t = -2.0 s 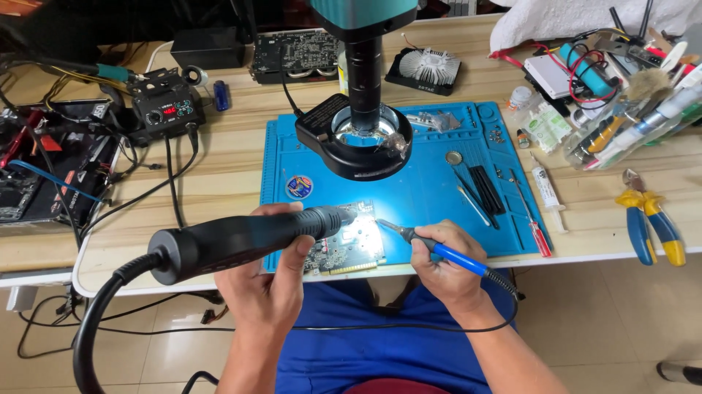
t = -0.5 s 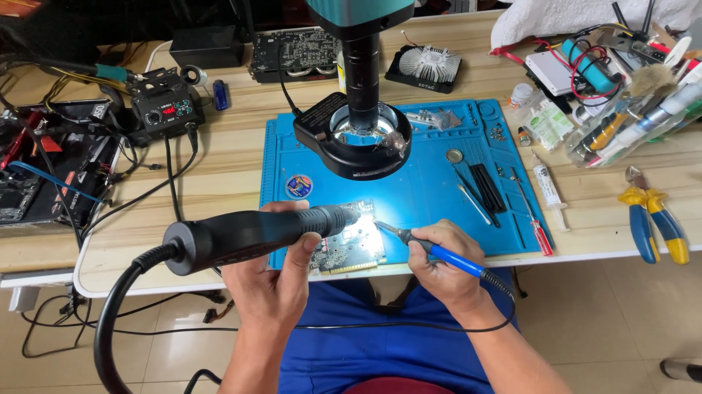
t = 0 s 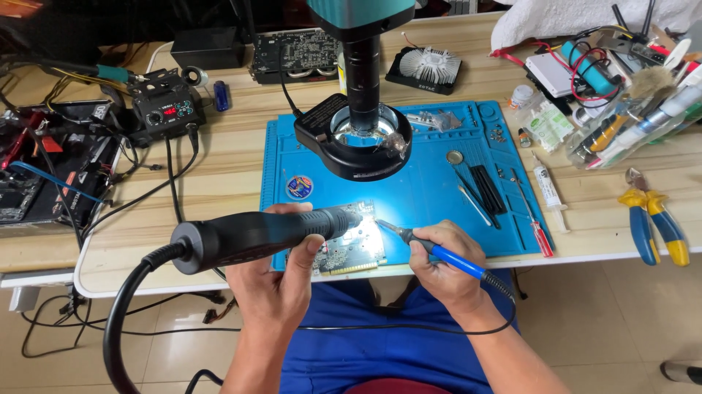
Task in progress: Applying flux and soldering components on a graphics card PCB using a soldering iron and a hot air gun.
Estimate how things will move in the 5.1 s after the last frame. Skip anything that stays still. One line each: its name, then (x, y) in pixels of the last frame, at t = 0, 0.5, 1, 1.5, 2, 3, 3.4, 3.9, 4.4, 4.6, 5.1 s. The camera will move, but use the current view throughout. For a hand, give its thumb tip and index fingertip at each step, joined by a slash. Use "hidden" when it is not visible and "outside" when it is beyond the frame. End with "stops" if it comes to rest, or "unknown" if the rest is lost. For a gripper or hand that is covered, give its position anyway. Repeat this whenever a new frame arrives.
black hot air gun: (263, 234) (269, 232) (287, 222) (294, 221) (290, 220) stops
left hand: (315, 235)/(307, 218) (320, 237)/(310, 215) (324, 231)/(315, 212) stops

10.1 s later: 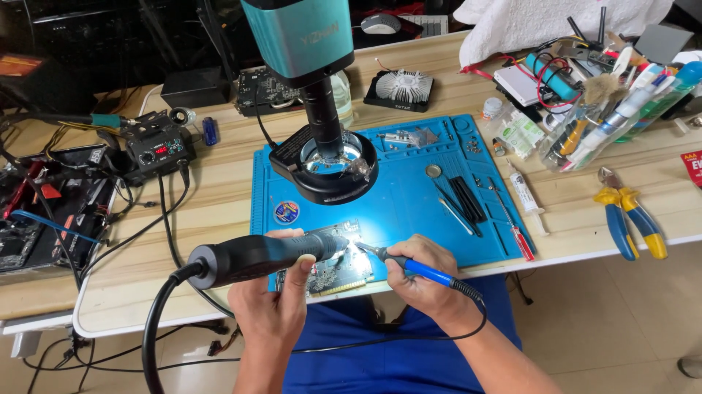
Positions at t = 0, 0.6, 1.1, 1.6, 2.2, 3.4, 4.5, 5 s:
black hot air gun: (269, 254) (271, 250) (272, 249) (270, 250) (267, 251) (80, 303) (112, 294) (86, 267)
left hand: (307, 259)/(296, 242) (309, 255)/(298, 239) (308, 254)/(298, 238) (308, 255)/(297, 238) (306, 256)/(293, 239) (119, 280)/(99, 265) (152, 270)/(131, 259) (112, 249)/(70, 251)
right hand: (387, 261)/(392, 251) (386, 259)/(390, 253) (387, 258)/(389, 252) (386, 259)/(390, 252) (391, 259)/(396, 250) (396, 254)/(398, 248) (394, 256)/(398, 248) (399, 255)/(404, 246)

